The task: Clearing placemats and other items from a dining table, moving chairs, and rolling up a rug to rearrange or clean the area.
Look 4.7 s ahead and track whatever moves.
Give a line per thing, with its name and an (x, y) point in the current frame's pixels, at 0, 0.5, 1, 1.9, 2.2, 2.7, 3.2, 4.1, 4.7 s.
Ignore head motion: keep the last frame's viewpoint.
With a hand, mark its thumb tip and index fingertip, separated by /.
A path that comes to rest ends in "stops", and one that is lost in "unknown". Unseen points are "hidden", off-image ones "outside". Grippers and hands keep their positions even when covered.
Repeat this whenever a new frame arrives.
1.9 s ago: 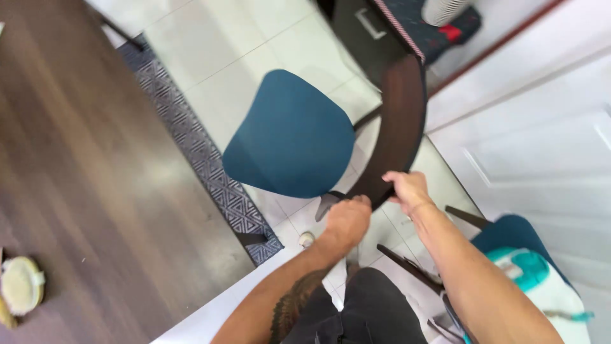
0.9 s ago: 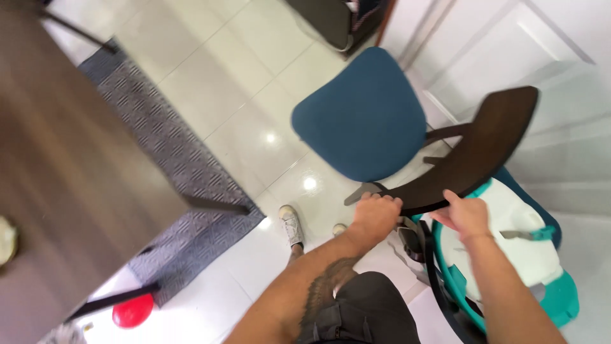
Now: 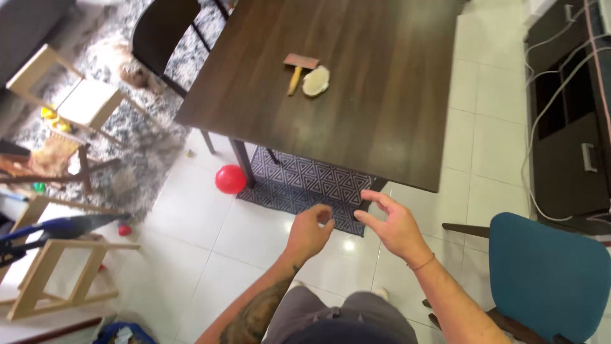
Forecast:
red slicker brush with yellow handle: (299, 69) (299, 69) (299, 69) (299, 69) (299, 69) (299, 69) (291, 107) (270, 136) (256, 136)
oval bristle brush: (316, 81) (316, 81) (316, 81) (316, 81) (316, 81) (316, 81) (312, 120) (351, 96) (282, 150)
left hand: (333, 223)/(330, 212) (281, 200)/(277, 193) (235, 208)/(234, 203) (304, 179)/(303, 177) (308, 186)/(306, 185) (287, 147)/(281, 144) (296, 135)/(290, 130) (280, 167)/(282, 171) (269, 169)/(271, 177)
right hand: (359, 214)/(363, 195) (310, 180)/(312, 167) (250, 189)/(253, 178) (338, 176)/(340, 167) (348, 171)/(347, 162) (318, 131)/(331, 126) (305, 129)/(326, 121) (341, 120)/(346, 102) (310, 96)/(311, 87)

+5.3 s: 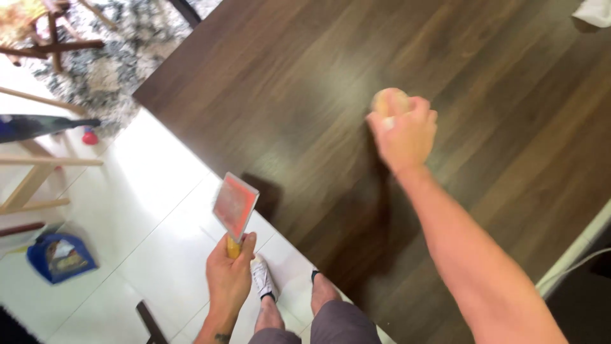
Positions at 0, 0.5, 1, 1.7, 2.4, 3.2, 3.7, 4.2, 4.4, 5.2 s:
red slicker brush with yellow handle: (235, 215) (141, 189) outside (196, 167) (356, 313) (390, 334) (373, 335) (266, 322) (214, 313) outside
oval bristle brush: (391, 107) (279, 94) outside (224, 277) outside (552, 336) outside (411, 338) (276, 321) (12, 126)
left hand: (252, 234)/(251, 241) (202, 211)/(196, 227) (80, 155)/(89, 173) (225, 188)/(227, 192) (327, 291)/(323, 287) (351, 312)/(344, 304) (341, 313)/(333, 305) (270, 305)/(267, 295) (242, 295)/(236, 281) (61, 131)/(87, 127)
right hand: (354, 130)/(366, 122) (300, 125)/(312, 112) (111, 131)/(98, 116) (266, 260)/(251, 245) (350, 337)/(349, 319) (458, 296)/(484, 277) (419, 332)/(442, 318) (377, 291)/(401, 277) (292, 288)/(305, 259) (125, 117)/(129, 120)

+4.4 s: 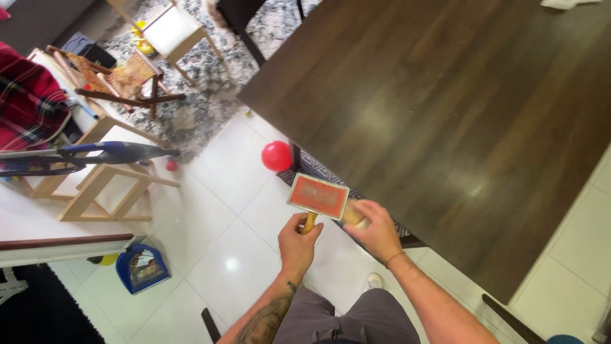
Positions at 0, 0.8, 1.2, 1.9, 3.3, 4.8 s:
dark wooden chair with blue seat: (243, 19) (243, 19) (243, 19) (251, 8) (213, 25) (213, 25)
red slicker brush with yellow handle: (316, 204) (167, 103) (119, 52) outside outside (195, 7)
oval bristle brush: (354, 214) (208, 121) (157, 76) outside (160, 14) (201, 22)
left hand: (319, 225)/(312, 220) (198, 123)/(208, 124) (169, 81)/(164, 86) (122, 11)/(121, 13) (170, 24)/(168, 18) outside
right hand: (353, 226)/(360, 201) (233, 114)/(231, 119) (189, 78)/(187, 86) outside/(239, 7) (211, 24)/(215, 34) outside

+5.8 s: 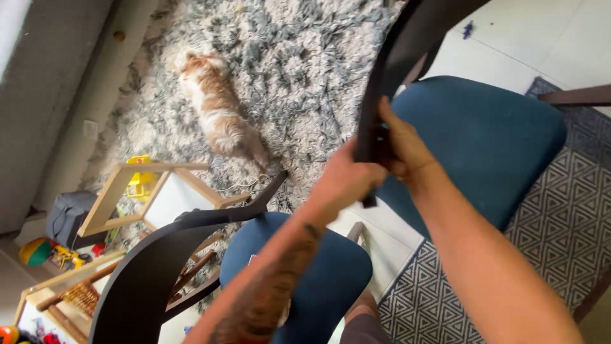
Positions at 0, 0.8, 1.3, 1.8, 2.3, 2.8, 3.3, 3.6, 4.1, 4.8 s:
dark wooden chair with blue seat: (463, 148) (375, 131) (436, 74) stops
dark wooden dining table: (597, 320) (597, 320) (597, 320) (597, 320) (597, 320) outside outside outside outside outside
left hand: (379, 174)/(380, 153) (252, 151)/(225, 133) outside outside outside outside outside outside outside outside
right hand: (386, 99)/(367, 117) (340, 234)/(340, 219) outside/(450, 337) outside outside outside outside outside outside outside

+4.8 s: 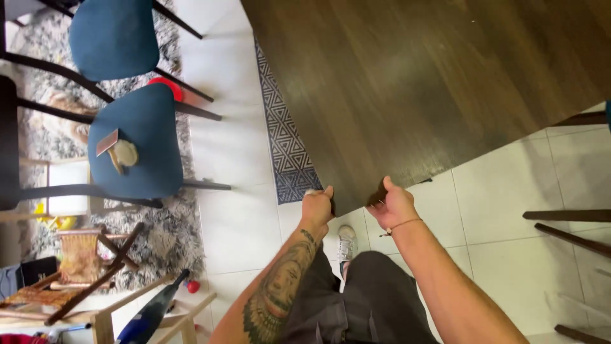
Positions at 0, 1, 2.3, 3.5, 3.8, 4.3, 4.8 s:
dark wooden dining table: (420, 81) (441, 73) outside outside outside outside outside
left hand: (331, 183)/(334, 187) (358, 185)/(358, 189) outside outside outside outside outside
right hand: (387, 173)/(377, 176) (410, 185)/(411, 199) outside outside outside outside outside

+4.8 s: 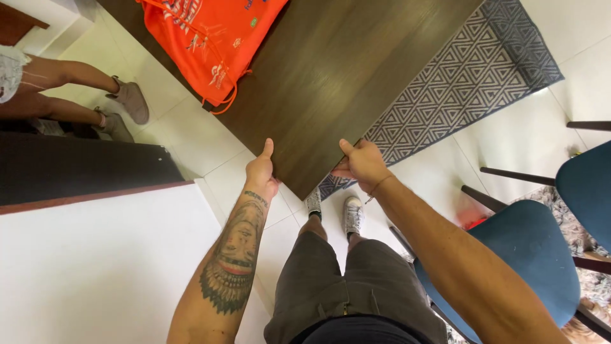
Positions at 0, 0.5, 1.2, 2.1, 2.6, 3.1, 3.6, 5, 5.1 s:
dark wooden dining table: (305, 67) (318, 59) (379, 68) outside outside outside outside outside outside
left hand: (270, 139)/(277, 149) (280, 146)/(286, 157) (352, 184)/(345, 191) (129, 69)/(139, 78) outside/(129, 14) outside outside (224, 19)/(232, 26) (220, 18)/(228, 26)
right hand: (342, 140)/(337, 149) (355, 150)/(352, 161) (426, 167)/(428, 172) (169, 114)/(169, 115) (208, 68)/(202, 85) (236, 27)/(231, 27) (232, 17)/(225, 14) (334, 108)/(327, 102) (327, 111)/(319, 104)

